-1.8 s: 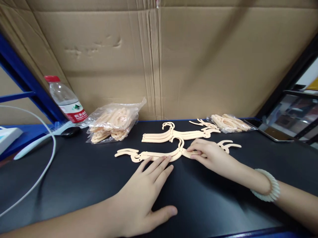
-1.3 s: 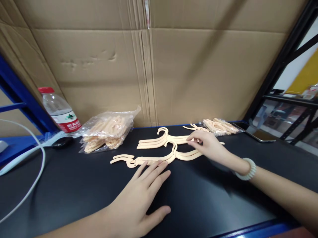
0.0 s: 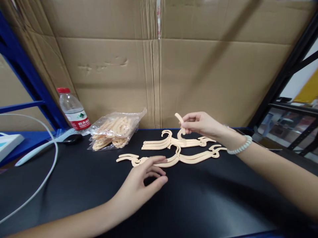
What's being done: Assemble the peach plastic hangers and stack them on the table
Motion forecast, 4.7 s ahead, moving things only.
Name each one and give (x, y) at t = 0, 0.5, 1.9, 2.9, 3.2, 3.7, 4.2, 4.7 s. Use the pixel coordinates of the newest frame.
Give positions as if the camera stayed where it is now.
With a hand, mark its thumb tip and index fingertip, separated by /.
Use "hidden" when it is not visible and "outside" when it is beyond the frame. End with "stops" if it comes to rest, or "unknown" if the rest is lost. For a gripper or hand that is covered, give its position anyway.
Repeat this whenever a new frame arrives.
peach plastic hanger: (171, 143) (170, 143) (197, 141) (195, 145) (194, 147) (192, 149) (186, 140) (190, 130)
peach hanger end piece: (182, 126) (142, 145) (137, 140) (140, 144) (138, 144) (135, 144) (128, 145) (134, 134)
left hand: (165, 177)/(167, 161) (155, 155)/(152, 156) (146, 150)/(143, 152) (149, 153)/(144, 158) (150, 157)/(143, 158) (150, 158)/(140, 158) (147, 152)/(140, 153) (152, 164)/(149, 168)
right hand: (181, 126)/(180, 127) (170, 140)/(167, 139) (201, 146)/(198, 144) (200, 150)/(196, 148) (200, 150)/(196, 151) (201, 153)/(195, 151) (199, 154)/(194, 150) (199, 148)/(195, 143)

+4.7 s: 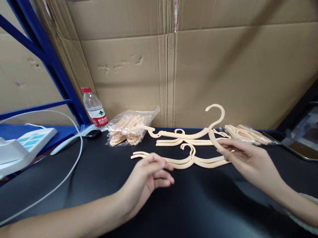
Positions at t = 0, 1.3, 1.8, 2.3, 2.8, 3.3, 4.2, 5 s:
peach plastic hanger: (209, 130) (197, 162) stops
peach plastic hanger: (183, 140) (183, 140) (183, 140) (183, 140) (183, 140) (184, 141) (196, 127) (211, 148)
peach hanger end piece: (150, 131) (150, 161) stops
peach hanger end piece: (218, 132) (218, 132) (218, 132) (220, 131) (204, 129) (153, 145) (142, 134) (151, 145)
left hand: (168, 164)/(165, 167) (184, 216)/(194, 183) (180, 200)/(192, 180) (180, 200)/(192, 181) (178, 181)/(184, 161) (162, 147)/(162, 150) (159, 141)/(155, 142) (161, 157)/(159, 160)
right hand: (220, 150)/(215, 144) (219, 165)/(215, 170) (232, 132)/(228, 134) (219, 132)/(224, 133) (207, 132)/(205, 136) (180, 130)/(178, 145) (212, 136)/(211, 133) (220, 153)/(217, 151)

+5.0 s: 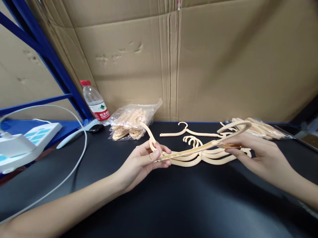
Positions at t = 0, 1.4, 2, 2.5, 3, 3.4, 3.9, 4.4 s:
peach plastic hanger: (217, 143) (215, 146) (217, 147) (217, 148) (218, 153) (208, 145) (204, 135) (201, 155)
peach hanger end piece: (152, 139) (154, 144) (150, 144) (149, 144) (147, 143) (136, 146) (147, 154) (143, 167)
left hand: (163, 152)/(161, 155) (165, 159)/(161, 161) (162, 159)/(157, 162) (162, 158)/(157, 163) (162, 158)/(154, 160) (161, 154)/(151, 156) (187, 226)/(188, 219) outside/(193, 192)
right hand: (228, 147)/(224, 146) (229, 149)/(222, 149) (229, 151)/(223, 151) (228, 151)/(223, 151) (229, 155)/(222, 155) (228, 157)/(220, 153) (224, 151)/(218, 149) (220, 168)/(217, 172)

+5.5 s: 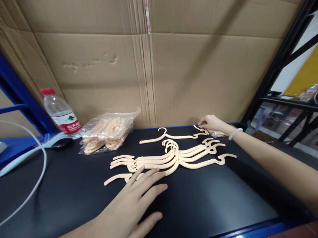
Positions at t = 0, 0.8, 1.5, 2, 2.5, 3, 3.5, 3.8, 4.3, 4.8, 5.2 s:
peach plastic hanger: (165, 135) (165, 135) (163, 138) (167, 130) (189, 132) (196, 149) (195, 155) (195, 156) (195, 158) (194, 165) (194, 164)
peach hanger end piece: (202, 130) (197, 127) (131, 159) (121, 154) (116, 156) (123, 158) (122, 160) (122, 161) (124, 162) (123, 163) (117, 164)
left hand: (156, 213)/(170, 190) (154, 218)/(173, 199) (148, 169)/(148, 169) (139, 163)/(136, 163) (139, 164)/(136, 163) (143, 169)/(142, 173) (141, 172)/(137, 174) (142, 173)/(139, 175) (144, 176)/(139, 179) (145, 177)/(137, 181) (145, 176)/(135, 182)
right hand: (201, 126)/(200, 127) (192, 124)/(194, 125) (139, 135)/(141, 141) (165, 132)/(169, 133) (187, 137)/(185, 137) (195, 150)/(190, 153) (194, 157)/(188, 155) (194, 157)/(188, 158) (193, 160)/(186, 160) (194, 166)/(185, 166) (193, 167)/(189, 166)

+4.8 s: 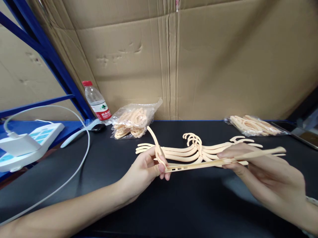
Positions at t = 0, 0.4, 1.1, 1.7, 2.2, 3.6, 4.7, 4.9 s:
peach plastic hanger: (194, 145) (194, 145) (194, 145) (194, 145) (194, 145) (189, 124) stops
peach plastic hanger: (197, 149) (197, 149) (197, 149) (197, 149) (197, 149) (190, 126) stops
peach plastic hanger: (200, 153) (200, 153) (200, 153) (200, 153) (200, 153) (192, 129) stops
peach plastic hanger: (202, 158) (202, 158) (202, 158) (202, 158) (202, 158) (192, 131) stops
peach plastic hanger: (225, 161) (224, 160) (224, 140) (210, 164) (207, 161) (194, 134) (196, 132) (196, 132)
peach hanger end piece: (158, 148) (152, 148) (148, 153) (151, 171) (151, 167) hidden (156, 135) (156, 135)
left hand: (173, 165)/(164, 167) (172, 164)/(162, 167) (175, 165)/(166, 168) outside/(200, 195) (194, 233)/(203, 187) (177, 138)/(180, 129) (168, 157)/(175, 153) (169, 157)/(175, 152)
right hand: (228, 163)/(221, 161) (228, 163)/(224, 162) (225, 141)/(229, 141) (208, 164)/(206, 145) (214, 159)/(208, 143) (196, 137)/(198, 124) (243, 129)/(238, 132) (241, 132)/(235, 135)

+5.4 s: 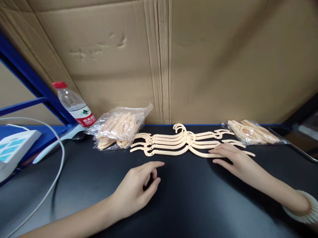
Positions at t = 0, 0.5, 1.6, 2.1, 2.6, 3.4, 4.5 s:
peach plastic hanger: (189, 146) (196, 140) (181, 150) (181, 149) (179, 146) (186, 211) (180, 200)
peach hanger end piece: (145, 150) (149, 153) (155, 171) (151, 164) (150, 162) (165, 172) (174, 172)
left hand: (157, 178)/(165, 166) (153, 168)/(143, 161) (159, 173)/(163, 164) (156, 165)/(157, 160) (155, 162)/(155, 157) (168, 175)/(165, 169) (168, 175)/(167, 161)
right hand: (214, 160)/(210, 155) (224, 151)/(222, 151) (215, 164)/(205, 162) (233, 154)/(219, 151) (220, 158)/(211, 155) (203, 179)/(202, 179) (194, 212)/(180, 176)

